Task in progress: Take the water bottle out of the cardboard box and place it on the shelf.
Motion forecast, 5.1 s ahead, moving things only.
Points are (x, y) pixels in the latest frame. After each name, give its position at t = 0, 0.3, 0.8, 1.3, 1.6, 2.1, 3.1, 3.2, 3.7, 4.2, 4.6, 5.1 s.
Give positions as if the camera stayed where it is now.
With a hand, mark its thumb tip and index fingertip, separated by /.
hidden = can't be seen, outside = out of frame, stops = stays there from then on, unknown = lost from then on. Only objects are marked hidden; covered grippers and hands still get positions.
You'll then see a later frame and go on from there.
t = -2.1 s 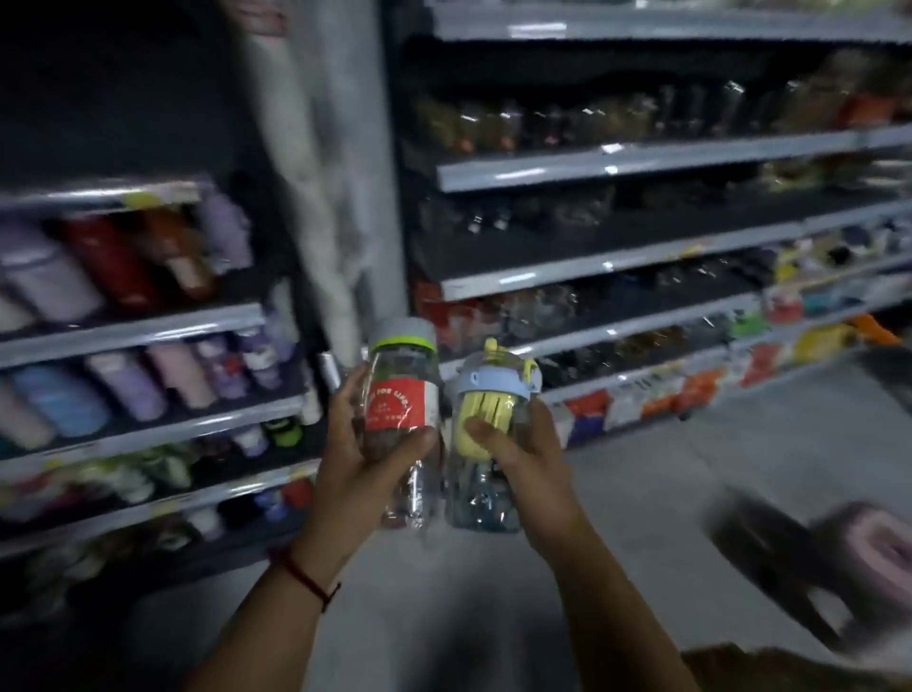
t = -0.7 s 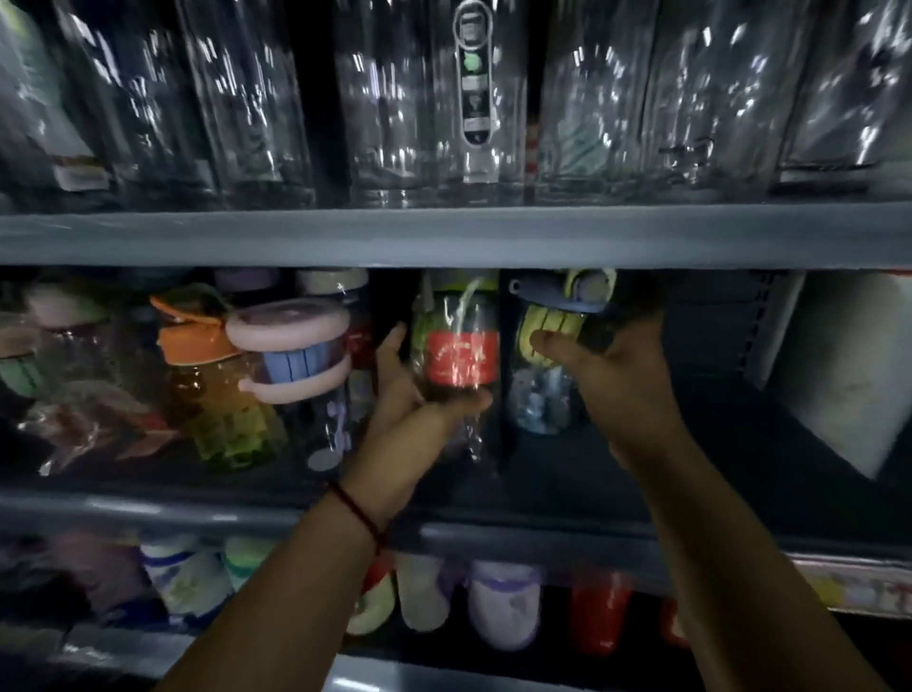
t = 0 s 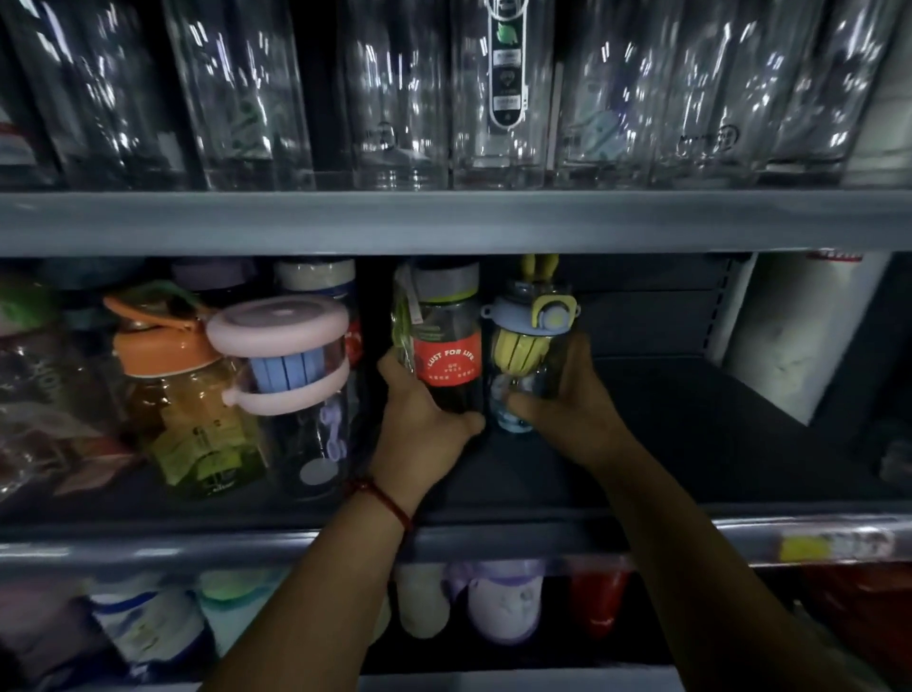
clear bottle with grey-green lid and red label: (446, 350) (438, 345) (434, 333) (438, 329) (437, 336) stops
clear bottle with blue lid and yellow bunny ears: (524, 352) (525, 347) (520, 341) stops
left hand: (474, 418)/(417, 343) (458, 400)/(420, 350) (457, 397)/(414, 347) (458, 401)/(413, 358) (447, 411)/(405, 393) (504, 501)/(487, 438) unknown
right hand: (506, 394)/(537, 339) (508, 391)/(539, 340) (498, 389)/(530, 344) (497, 385)/(532, 360) (501, 383)/(534, 360) (532, 456)/(552, 409) unknown

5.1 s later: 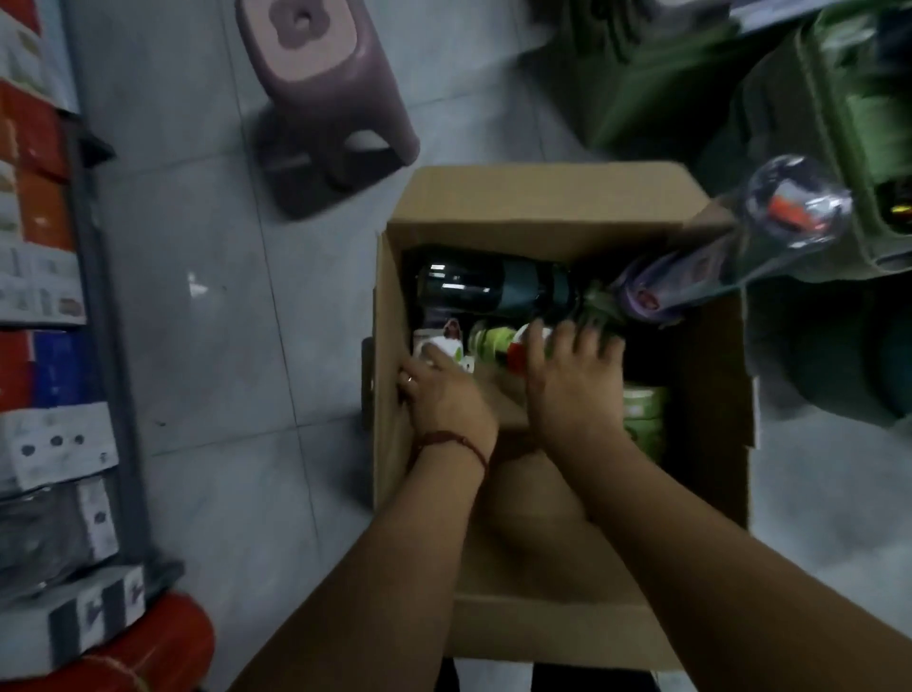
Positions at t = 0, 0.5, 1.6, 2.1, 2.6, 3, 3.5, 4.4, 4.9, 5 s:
green bottle with red label and strap: (520, 350) (551, 380) outside hidden hidden hidden hidden hidden hidden hidden
left hand: (476, 389)/(425, 345) (501, 370)/(427, 355) unknown
right hand: (532, 383)/(549, 319) (540, 418)/(589, 374) unknown

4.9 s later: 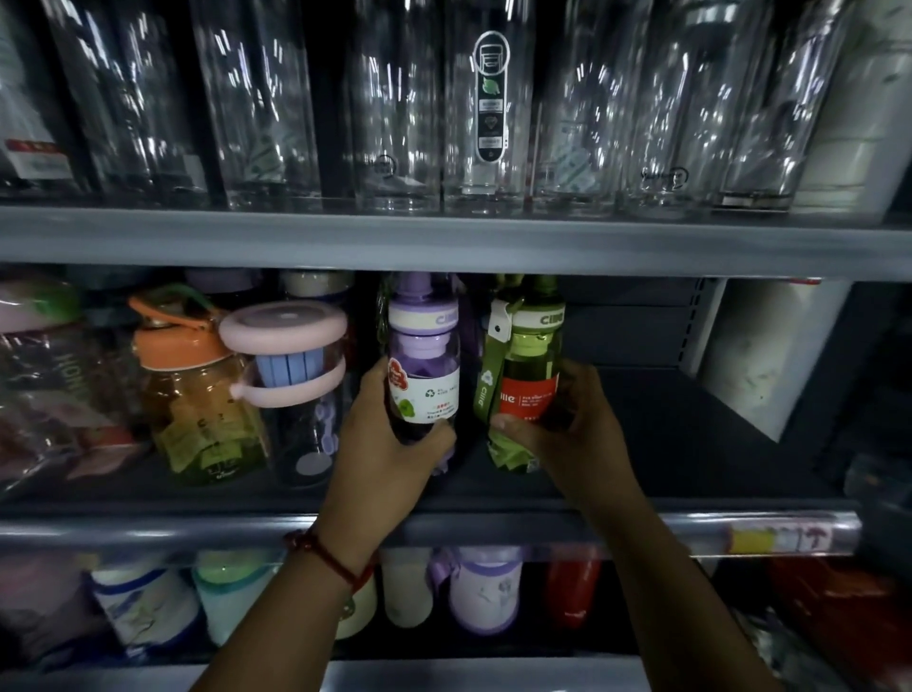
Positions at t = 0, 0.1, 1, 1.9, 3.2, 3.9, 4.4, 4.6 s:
left hand: (439, 429)/(432, 375) (440, 430)/(426, 366) (431, 631)/(424, 569) unknown
right hand: (499, 430)/(539, 373) (497, 429)/(536, 373) (564, 557)/(579, 520) unknown

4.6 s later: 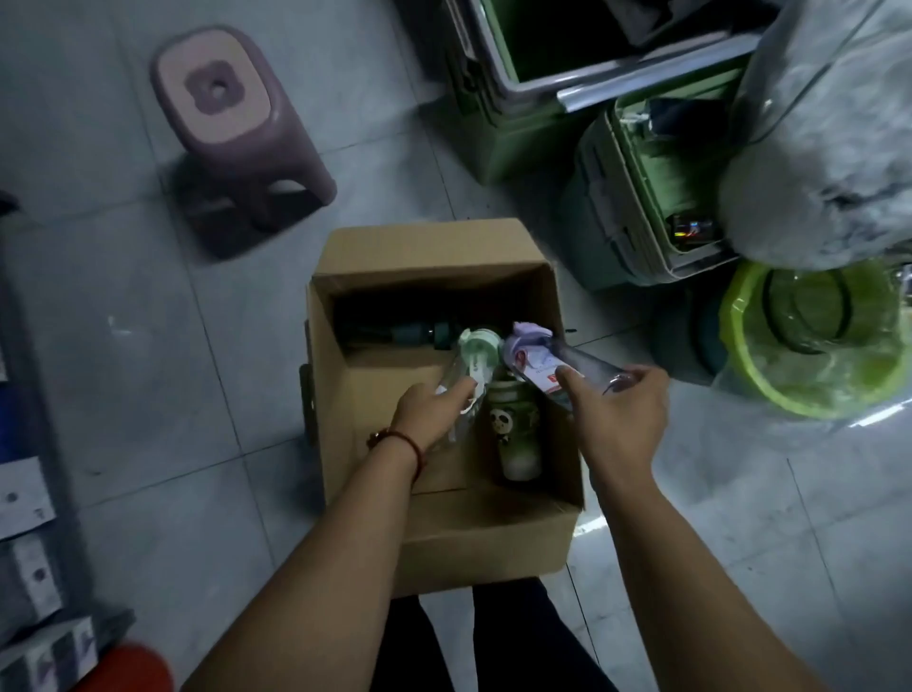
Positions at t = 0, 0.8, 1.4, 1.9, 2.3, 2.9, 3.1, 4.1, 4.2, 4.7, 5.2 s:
clear bottle with mint green lid: (469, 378) (332, 392) (151, 559) outside hidden hidden hidden hidden hidden hidden hidden
clear bottle with purple lid and red round sticker: (567, 371) (461, 439) (406, 417) outside hidden hidden hidden hidden hidden hidden hidden
left hand: (474, 374)/(463, 413) (308, 442)/(326, 425) (198, 682)/(148, 614) outside unknown
right hand: (561, 366)/(616, 366) (455, 528)/(409, 530) (322, 674)/(381, 527) outside unknown

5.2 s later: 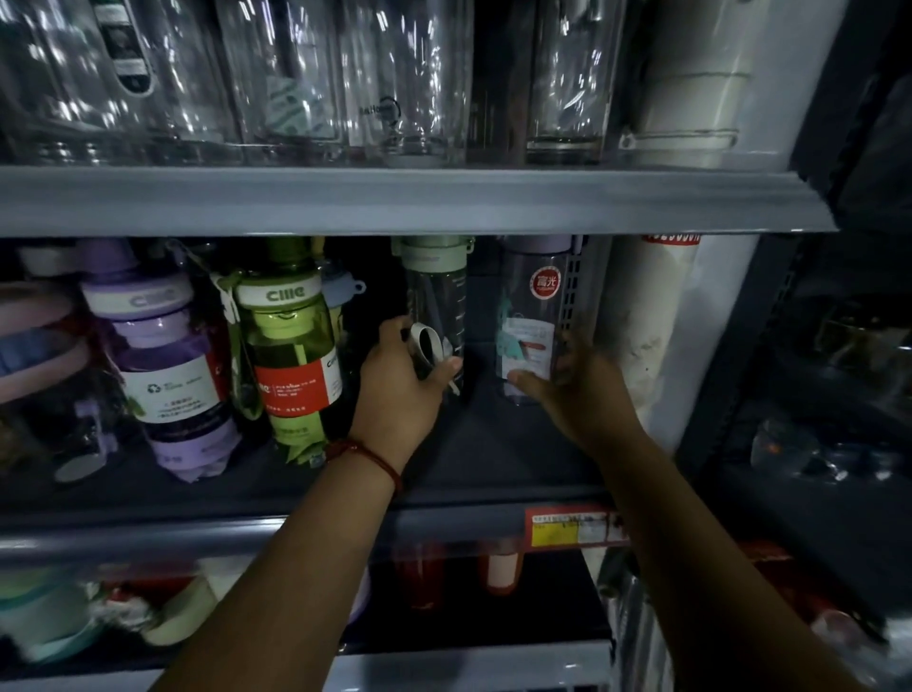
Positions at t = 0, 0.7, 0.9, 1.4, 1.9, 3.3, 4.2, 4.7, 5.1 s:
clear bottle with purple lid and red round sticker: (532, 318) (530, 316) (530, 314) (536, 291) stops
left hand: (456, 358)/(412, 318) (462, 380)/(407, 344) (468, 411)/(422, 385) (576, 563)/(568, 515) outside unknown
right hand: (513, 374)/(538, 338) (508, 378)/(541, 345) (517, 375)/(548, 366) (654, 554)/(672, 517) outside unknown

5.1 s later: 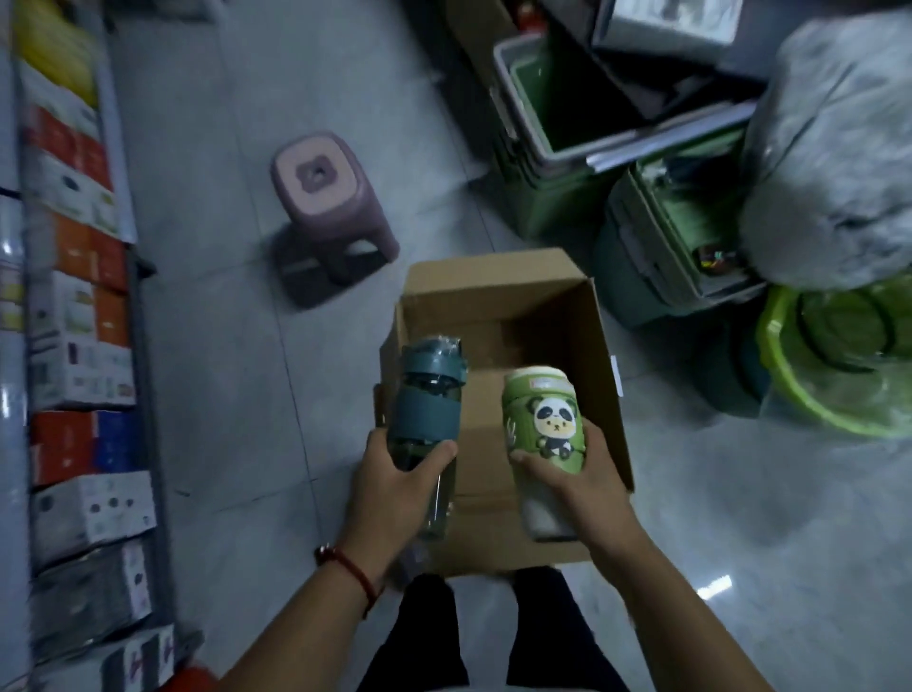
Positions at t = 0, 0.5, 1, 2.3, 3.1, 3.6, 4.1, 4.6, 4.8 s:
dark teal bottle with sleeve: (425, 432) (205, 471) hidden hidden hidden hidden hidden hidden hidden
green panda tumbler: (544, 449) (401, 410) outside hidden hidden hidden hidden hidden hidden
left hand: (451, 443)/(419, 431) (260, 465)/(230, 458) outside unknown
right hand: (512, 459)/(556, 417) (363, 453)/(419, 344) outside unknown

